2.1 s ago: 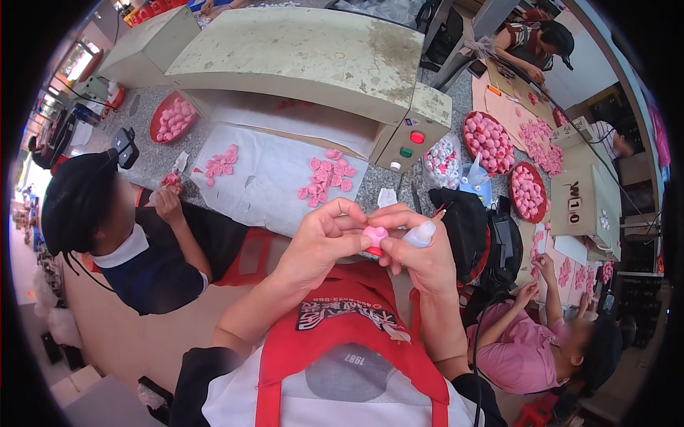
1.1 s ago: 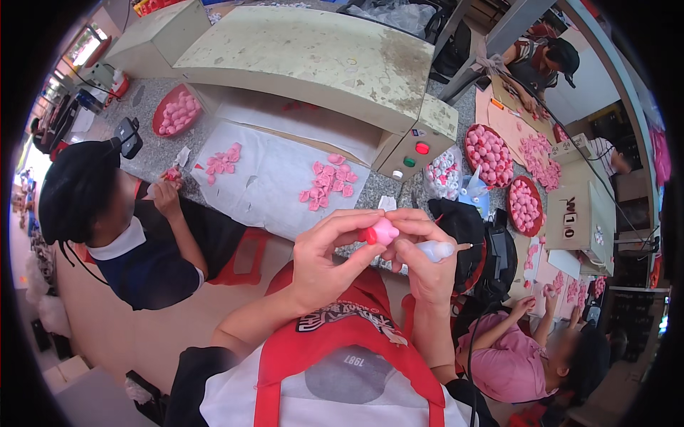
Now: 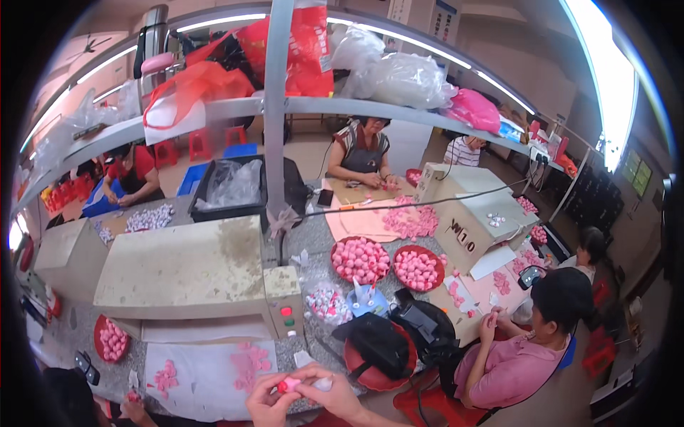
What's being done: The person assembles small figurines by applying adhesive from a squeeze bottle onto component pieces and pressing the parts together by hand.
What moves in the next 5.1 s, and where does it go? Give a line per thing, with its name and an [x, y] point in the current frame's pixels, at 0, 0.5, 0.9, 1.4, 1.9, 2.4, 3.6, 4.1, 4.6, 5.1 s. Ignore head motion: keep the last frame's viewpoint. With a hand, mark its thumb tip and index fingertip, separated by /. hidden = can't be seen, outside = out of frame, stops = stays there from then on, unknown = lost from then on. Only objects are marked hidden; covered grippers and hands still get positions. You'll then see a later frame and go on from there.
translucent glue squeeze bottle: [322, 384] [366, 351] [382, 335] hidden hidden hidden [382, 322] [374, 320] [343, 333] [272, 349]
assembled pink and red figurine: [287, 385] [338, 351] [354, 334] [348, 335] [341, 336] [335, 337] [354, 321] [353, 324] [311, 337] [253, 365]
left hand: [297, 392]/[281, 375] [343, 356]/[335, 343] [360, 341]/[350, 329] [359, 340]/[352, 329] [345, 344]/[339, 335] [343, 345]/[337, 335] [350, 332]/[347, 316] [350, 333]/[345, 323] [318, 344]/[300, 322] [257, 371]/[241, 356]
right hand: [299, 387]/[293, 376] [346, 349]/[344, 346] [367, 332]/[361, 328] [367, 331]/[365, 330] [352, 340]/[352, 340] [348, 339]/[347, 341] [358, 329]/[353, 310] [362, 332]/[352, 319] [319, 336]/[311, 327] [256, 358]/[257, 359]

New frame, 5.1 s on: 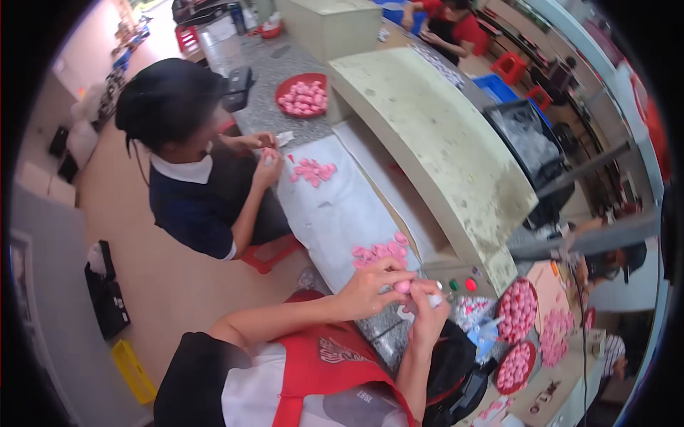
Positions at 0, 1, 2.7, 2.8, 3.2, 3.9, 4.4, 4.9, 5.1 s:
translucent glue squeeze bottle: [433, 300] hidden [478, 366] [481, 365] [476, 358] [451, 344] [439, 347] [475, 383] [460, 398]
pink figurine half shell: hidden hidden [455, 325] [454, 326] [446, 327] [437, 318] [444, 307] [454, 324] [451, 333]
small red figurine piece: hidden [405, 171] [461, 340] [464, 339] [458, 332] [443, 327] [437, 318] [442, 330] [440, 337]
left hand: [400, 293]/[410, 271] [344, 233]/[347, 228] [443, 329]/[456, 317] [444, 330]/[456, 318] [440, 332]/[457, 320] [434, 323]/[447, 314] [438, 304]/[450, 294] [443, 310]/[459, 304] [444, 316]/[458, 314]
right hand: [414, 287]/[412, 287] [408, 172]/[413, 172] [457, 348]/[466, 335] [457, 347]/[466, 334] [456, 339]/[464, 329] [430, 326]/[443, 321] [435, 326]/[453, 322] [469, 385]/[484, 366] [451, 400]/[471, 384]

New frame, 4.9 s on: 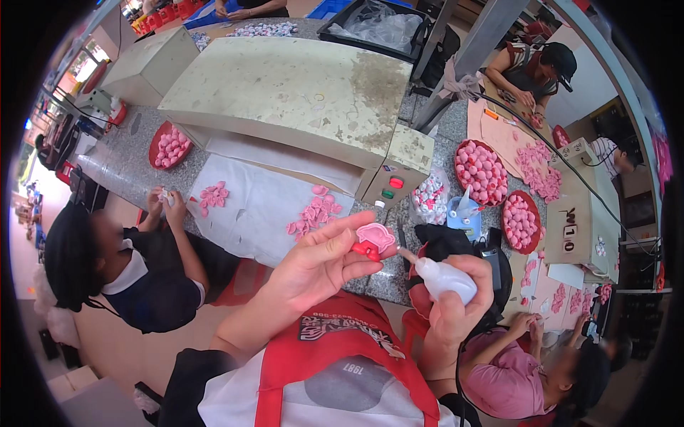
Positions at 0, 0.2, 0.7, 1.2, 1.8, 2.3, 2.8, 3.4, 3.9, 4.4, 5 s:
translucent glue squeeze bottle: [447, 282] [435, 309] [433, 312] [431, 314] [431, 313] [431, 315] [432, 316] [431, 320] [427, 317] stops
pink figurine half shell: [375, 236] [380, 247] [380, 255] [381, 258] [382, 261] [381, 260] [383, 262] [385, 261] [384, 260] stops
small red figurine piece: [367, 250] [369, 258] [367, 265] [368, 268] stops
left hand: [345, 232]/[371, 213] [351, 237]/[376, 223] [352, 245]/[376, 232] unknown
right hand: [438, 289]/[448, 256] [424, 318]/[439, 285] unknown

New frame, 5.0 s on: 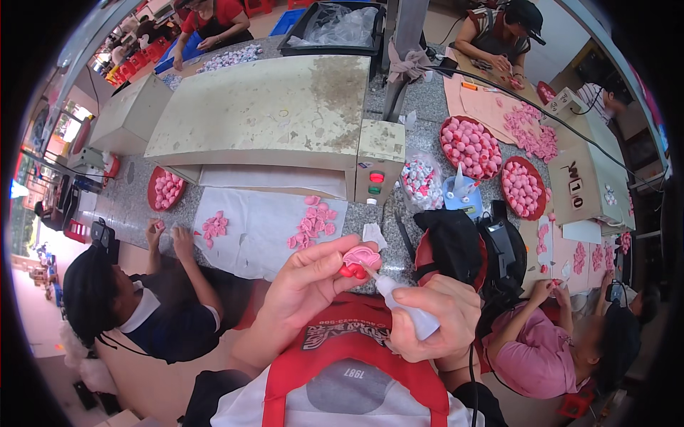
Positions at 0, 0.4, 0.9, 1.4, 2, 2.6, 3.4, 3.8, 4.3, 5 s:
translucent glue squeeze bottle: [409, 310] [419, 306] [425, 305] [425, 309] [425, 308] [421, 307] [411, 317] [413, 321] [407, 306] [426, 283]
pink figurine half shell: [360, 257] [358, 256] [358, 255] [357, 253] [354, 252] [351, 251] [349, 255] [351, 262] [355, 241] [359, 229]
small red figurine piece: [352, 270] [350, 270] [349, 269] [349, 267] [346, 266] [344, 265] [343, 270] [344, 275] [348, 256] [353, 242]
right hand: [395, 304]/[401, 288] [408, 298]/[416, 283] [413, 299]/[422, 283] [414, 303]/[422, 286] [414, 304]/[421, 286] [415, 305]/[419, 286] [401, 310]/[407, 294] [407, 316]/[410, 301] [396, 298]/[403, 285] [403, 275]/[427, 251]

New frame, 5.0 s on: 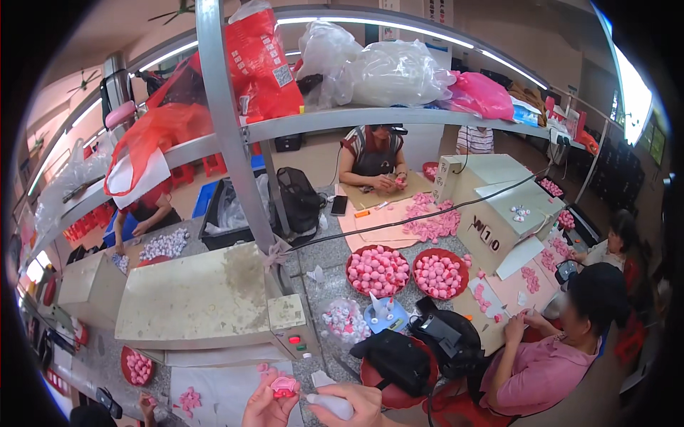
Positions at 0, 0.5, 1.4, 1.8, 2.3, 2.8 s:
translucent glue squeeze bottle: [333, 406] [360, 408] [345, 405] stops
right hand: [315, 406]/[322, 386] [343, 408]/[346, 391] [330, 405]/[330, 390] stops

